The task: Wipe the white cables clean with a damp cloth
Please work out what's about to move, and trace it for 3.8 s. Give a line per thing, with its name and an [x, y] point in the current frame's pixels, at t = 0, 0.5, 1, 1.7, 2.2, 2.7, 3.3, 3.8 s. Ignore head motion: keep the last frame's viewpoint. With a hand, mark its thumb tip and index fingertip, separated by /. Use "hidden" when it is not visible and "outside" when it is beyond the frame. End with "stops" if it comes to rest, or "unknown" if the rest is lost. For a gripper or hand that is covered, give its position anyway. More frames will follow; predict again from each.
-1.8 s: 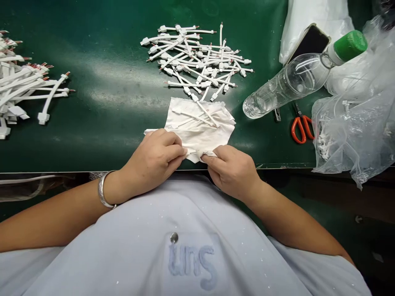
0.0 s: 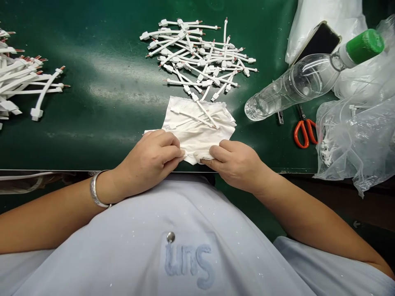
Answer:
short white cable: [202, 157] [198, 155] [240, 146] [236, 124] [239, 120] [240, 118] [233, 125] [229, 125]
left hand: [181, 155]/[181, 161] [183, 155]/[182, 160] [184, 155]/[183, 159] [175, 150]/[173, 158] [197, 100]/[194, 107] [190, 85]/[194, 92] [177, 110]/[178, 116] [126, 90]/[138, 94]
right hand: [206, 161]/[203, 161] [199, 160]/[198, 161] [244, 150]/[230, 148] [222, 136]/[221, 125] [222, 135]/[225, 119] [221, 135]/[226, 118] [221, 137]/[218, 126] [218, 137]/[219, 128]

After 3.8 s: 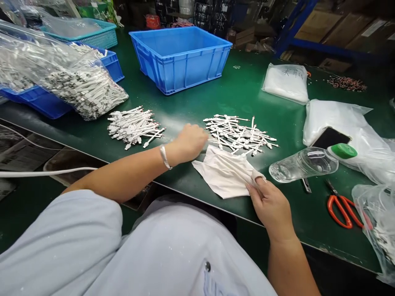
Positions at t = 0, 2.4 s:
right hand: [249, 185]/[249, 178] [140, 144]/[142, 141]

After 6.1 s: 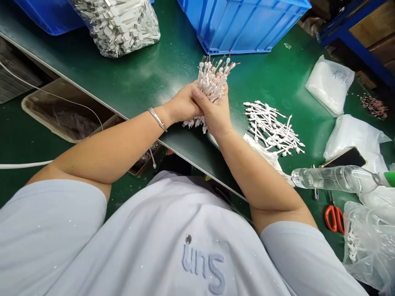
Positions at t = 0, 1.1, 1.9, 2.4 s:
left hand: [221, 108]/[224, 90] [211, 108]/[221, 94] [216, 112]/[222, 95] [212, 119]/[221, 93]
right hand: [188, 91]/[199, 81] [195, 85]/[207, 73] [192, 91]/[203, 76] [190, 104]/[203, 82]

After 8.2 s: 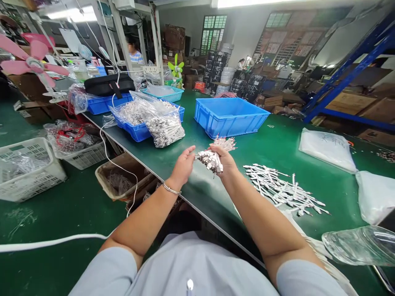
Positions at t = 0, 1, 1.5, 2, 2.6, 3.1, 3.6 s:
thick bundle of white cables: [216, 155] [222, 155] [222, 159] [219, 161] [216, 148] [204, 136] [197, 133]
clear plastic bag of cables: [160, 122] [160, 122] [160, 122] [160, 121] [174, 121] [172, 127] [170, 127]
short white cable: [195, 156] [211, 149] hidden hidden hidden hidden hidden
left hand: [197, 152]/[199, 149] [208, 148]/[211, 148] [173, 110]/[173, 109] [164, 89]/[151, 92] [184, 133]/[183, 137] [184, 141]/[184, 146] [179, 137]/[176, 140]
right hand: [208, 145]/[210, 148] [227, 143]/[219, 143] [218, 152]/[220, 151] [214, 155]/[214, 152] [209, 141]/[205, 136] [195, 131]/[193, 129] [186, 130]/[185, 129]

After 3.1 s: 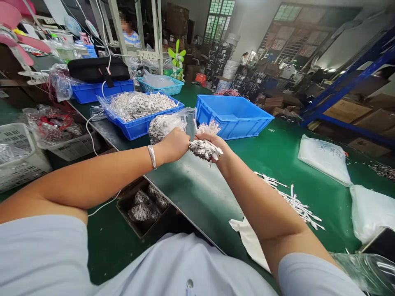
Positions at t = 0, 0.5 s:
thick bundle of white cables: [206, 143] [198, 138]
left hand: [182, 146]/[183, 151] [177, 141]/[173, 143]
right hand: [196, 136]/[194, 134] [186, 133]/[185, 132]

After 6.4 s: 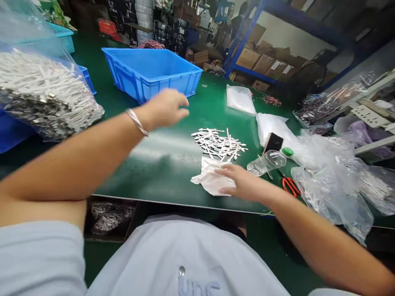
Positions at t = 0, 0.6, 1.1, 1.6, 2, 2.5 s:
white cloth: [211, 177] [241, 183] [246, 176] [265, 180] stops
loose pile of white cables: [219, 144] [218, 139] [211, 145] [203, 155] [210, 163] [211, 161]
left hand: [190, 126]/[190, 118] [244, 156]/[245, 147] [227, 161]/[225, 158] [209, 131]/[206, 132] [212, 153]/[208, 148] [215, 180]/[209, 154]
right hand: [220, 187]/[213, 170] [248, 194]/[242, 193] [254, 182]/[249, 181] [229, 185]/[226, 183] [230, 169]/[228, 173] [214, 143]/[215, 146]

